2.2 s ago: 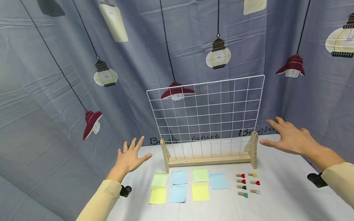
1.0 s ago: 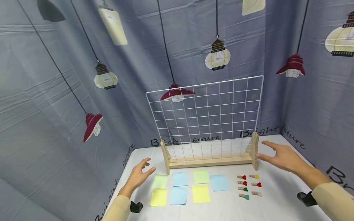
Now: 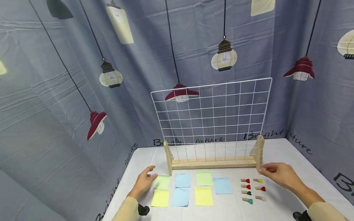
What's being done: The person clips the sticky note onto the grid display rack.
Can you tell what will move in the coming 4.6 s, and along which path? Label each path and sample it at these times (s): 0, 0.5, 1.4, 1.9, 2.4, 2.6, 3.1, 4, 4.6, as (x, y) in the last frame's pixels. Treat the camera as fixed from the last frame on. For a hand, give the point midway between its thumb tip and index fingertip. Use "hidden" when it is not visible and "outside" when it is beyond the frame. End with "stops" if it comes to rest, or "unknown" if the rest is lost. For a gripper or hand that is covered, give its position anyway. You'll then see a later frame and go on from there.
light green sticky note: (162, 182) (162, 182) (162, 182) (163, 182) (162, 181) (163, 178) (162, 176) (164, 174) (165, 169)
left hand: (160, 171) (161, 175) (163, 177) (163, 179) (161, 175) (161, 173) (159, 170) (161, 167) (163, 161)
right hand: (267, 169) (265, 177) (265, 179) (265, 179) (265, 179) (265, 180) (265, 180) (268, 180) (271, 182)

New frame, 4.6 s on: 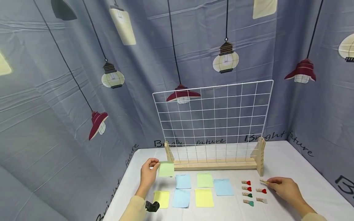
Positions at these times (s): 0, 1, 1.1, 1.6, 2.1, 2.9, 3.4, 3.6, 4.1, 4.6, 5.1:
light green sticky note: (166, 169) (168, 163) (169, 162) (170, 161) (171, 160) (173, 156) (176, 151) (178, 150) (179, 146) (181, 142) (183, 138)
wooden clip with yellow heart: (264, 182) (264, 171) (264, 170) (259, 162) (252, 154) (243, 144) (237, 142) (235, 140) (230, 137) (220, 135) (211, 130)
left hand: (163, 162) (165, 155) (165, 155) (166, 154) (168, 153) (170, 149) (173, 144) (174, 144) (176, 139) (178, 137) (179, 133)
right hand: (272, 184) (269, 170) (269, 169) (266, 162) (257, 154) (248, 143) (241, 140) (239, 139) (235, 135) (225, 133) (215, 129)

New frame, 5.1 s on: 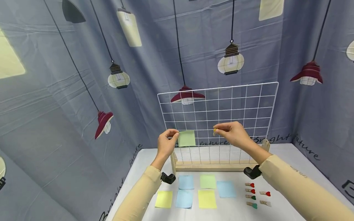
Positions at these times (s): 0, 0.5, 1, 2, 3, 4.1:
light green sticky note: (186, 138) (187, 134) (189, 126) (191, 123) stops
wooden clip with yellow heart: (215, 131) (209, 126) (204, 123) (196, 115) (191, 112) (189, 112)
left hand: (183, 133) (185, 126) (186, 120) (187, 116) stops
right hand: (219, 130) (213, 126) (210, 122) (200, 114) (196, 110) (192, 110)

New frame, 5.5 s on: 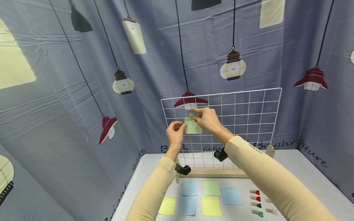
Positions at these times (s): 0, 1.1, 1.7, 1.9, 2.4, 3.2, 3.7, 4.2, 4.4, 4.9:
left hand: (189, 123) (193, 126) (197, 130) (197, 130) (199, 134) (201, 142) (200, 147) (199, 153) (199, 154) (198, 158)
right hand: (197, 113) (202, 120) (208, 126) (209, 127) (214, 131) (223, 139) (226, 143) (228, 149) (228, 152) (231, 155)

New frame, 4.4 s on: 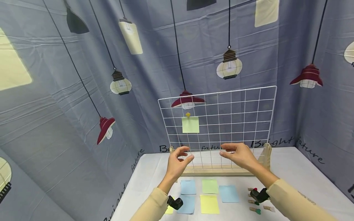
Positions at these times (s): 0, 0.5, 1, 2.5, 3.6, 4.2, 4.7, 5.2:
left hand: (196, 153) (195, 157) (192, 161) (182, 168) (174, 178) (170, 185) (168, 188) (167, 191)
right hand: (225, 150) (228, 153) (236, 157) (250, 163) (256, 168) (256, 169) stops

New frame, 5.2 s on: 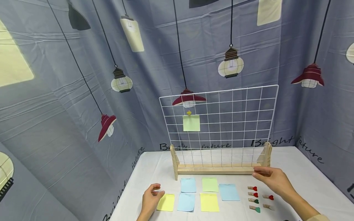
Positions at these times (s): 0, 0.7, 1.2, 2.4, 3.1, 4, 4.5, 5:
yellow sticky note: (165, 202) (165, 202) (166, 203) (167, 200) (168, 197) (173, 191) stops
left hand: (167, 189) (167, 194) (168, 196) (167, 193) (166, 189) (171, 184) stops

